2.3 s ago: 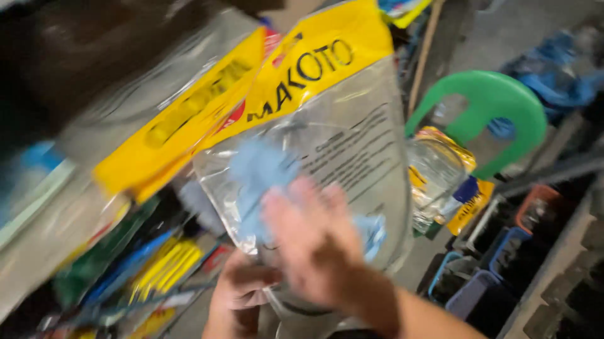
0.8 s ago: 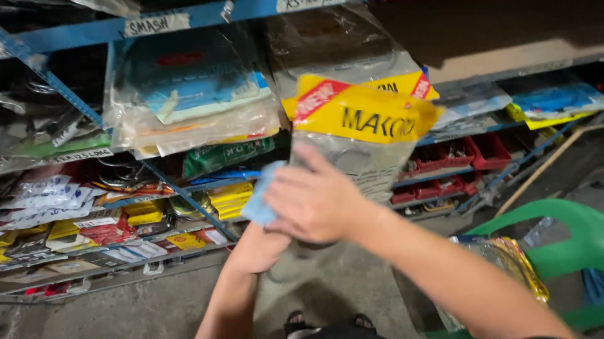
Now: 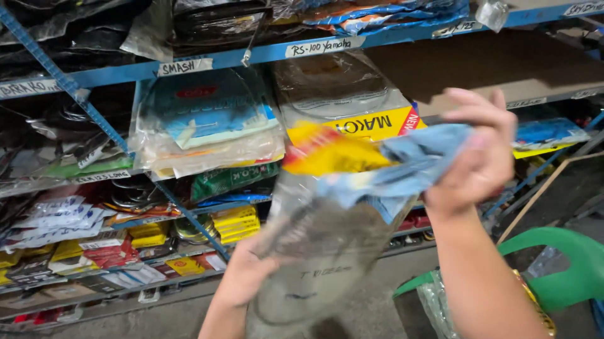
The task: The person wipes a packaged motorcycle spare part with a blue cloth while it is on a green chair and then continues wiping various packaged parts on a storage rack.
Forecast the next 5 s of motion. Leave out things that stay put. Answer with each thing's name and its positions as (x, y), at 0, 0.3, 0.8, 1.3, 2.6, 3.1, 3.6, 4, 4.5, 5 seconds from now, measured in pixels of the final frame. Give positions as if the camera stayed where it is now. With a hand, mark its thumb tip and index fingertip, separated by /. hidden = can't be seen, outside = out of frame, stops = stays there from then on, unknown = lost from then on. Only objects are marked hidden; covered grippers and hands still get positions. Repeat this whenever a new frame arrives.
clear Makoto cable packet with yellow header: (326, 231) (324, 186) (342, 180) (339, 177) (341, 162) (335, 159) (341, 151) (348, 151) (346, 156) (349, 162)
light blue cloth: (406, 169) (387, 242) (389, 226) (337, 250) (356, 243) (294, 245) (285, 230) (275, 213) (270, 217) (261, 209)
left hand: (277, 268)/(289, 218) (274, 213)/(270, 170) (295, 290)/(306, 239) (301, 251)/(335, 237) (271, 221)/(306, 194) (265, 223)/(300, 203) (261, 217)/(299, 193) (262, 210)/(286, 184) (255, 214)/(278, 190) (269, 229)/(284, 205)
right hand: (471, 144)/(439, 126) (426, 204)/(423, 197) (418, 198)/(423, 204) (341, 212)/(362, 194) (365, 247)/(357, 225) (305, 239)/(280, 220) (298, 226)/(272, 218) (277, 206)/(265, 200) (271, 199)/(260, 200) (268, 221)/(262, 214)

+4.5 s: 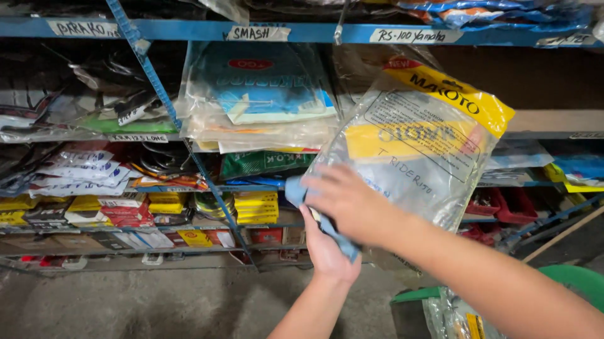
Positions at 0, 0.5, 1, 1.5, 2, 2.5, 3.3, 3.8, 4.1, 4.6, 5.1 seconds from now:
clear Makoto cable packet with yellow header: (408, 165) (406, 171) (393, 181) (391, 185) (390, 186) (390, 184) (385, 173) (392, 169) (387, 173) (389, 163) (383, 173)
light blue cloth: (319, 215) (311, 205) (422, 124) (401, 137) (378, 225) (395, 204) (420, 234) (400, 253) (436, 203) (379, 257) (440, 187)
left hand: (299, 208)/(324, 186) (309, 225)/(326, 203) (304, 219)/(323, 191) (360, 244)/(370, 228) (338, 238)/(370, 226) (336, 234)/(363, 223) (332, 225)/(360, 214) (359, 237)/(398, 244) (366, 239)/(402, 231) (346, 230)/(379, 241) (350, 233)/(389, 227)
right hand: (324, 196)/(309, 195) (317, 219)/(311, 210) (436, 120)/(429, 105) (410, 132)/(409, 127) (384, 216)/(378, 206) (409, 195)/(402, 185) (409, 256)/(419, 225) (391, 288)/(388, 254) (438, 222)/(441, 198) (393, 275)/(380, 252) (445, 204)/(444, 182)

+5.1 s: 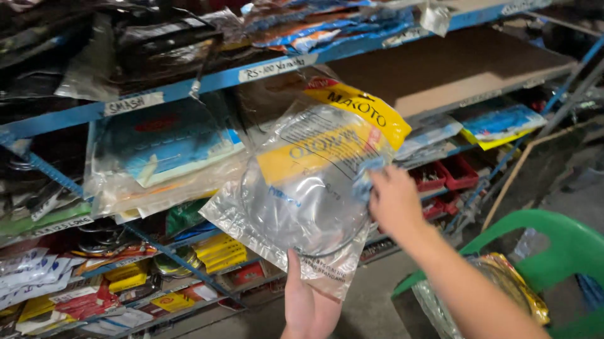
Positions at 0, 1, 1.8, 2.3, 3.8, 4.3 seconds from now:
clear Makoto cable packet with yellow header: (307, 184) (316, 190) (325, 189) (327, 190) (330, 228) (330, 227)
light blue cloth: (366, 179) (276, 216) (269, 212) (249, 221) (272, 168) (310, 118)
left hand: (291, 249)/(329, 231) (299, 256)/(297, 237) (297, 254)/(288, 228) (305, 254)/(293, 227) (310, 297)/(304, 278) (306, 297)/(294, 275)
right hand: (375, 192)/(367, 174) (294, 225)/(272, 210) (280, 213)/(262, 207) (265, 225)/(243, 216) (288, 177)/(274, 176) (321, 124)/(308, 117)

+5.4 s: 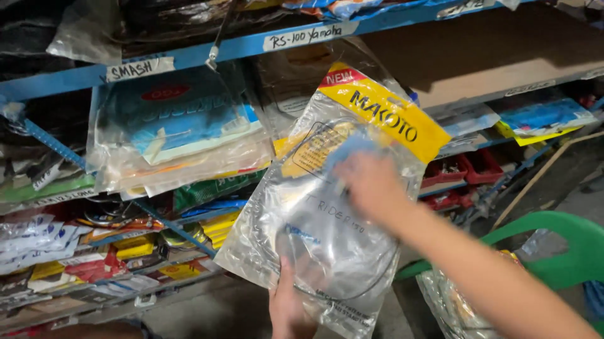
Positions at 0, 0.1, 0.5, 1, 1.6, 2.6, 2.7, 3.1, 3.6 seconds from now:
clear Makoto cable packet with yellow header: (330, 202) (329, 203) (315, 203) (279, 184) (279, 191) (282, 188) (282, 192) (287, 203) (306, 219)
light blue cloth: (349, 155) (374, 125) (347, 157) (330, 198) (362, 107) (380, 103) (380, 104) (320, 133) (288, 115)
left hand: (282, 263)/(298, 255) (279, 265)/(289, 253) (261, 256)/(263, 232) (242, 259)/(236, 234) (231, 254)/(243, 237) (239, 251)/(241, 233) (242, 252)/(242, 233) (257, 272)/(256, 253) (269, 286)/(269, 268)
right hand: (344, 188)/(334, 173) (379, 146)/(365, 127) (350, 174)/(330, 160) (337, 224)/(316, 203) (372, 114)/(364, 95) (389, 115)/(383, 93) (382, 119)/(376, 99) (326, 148)/(309, 129) (299, 121)/(288, 104)

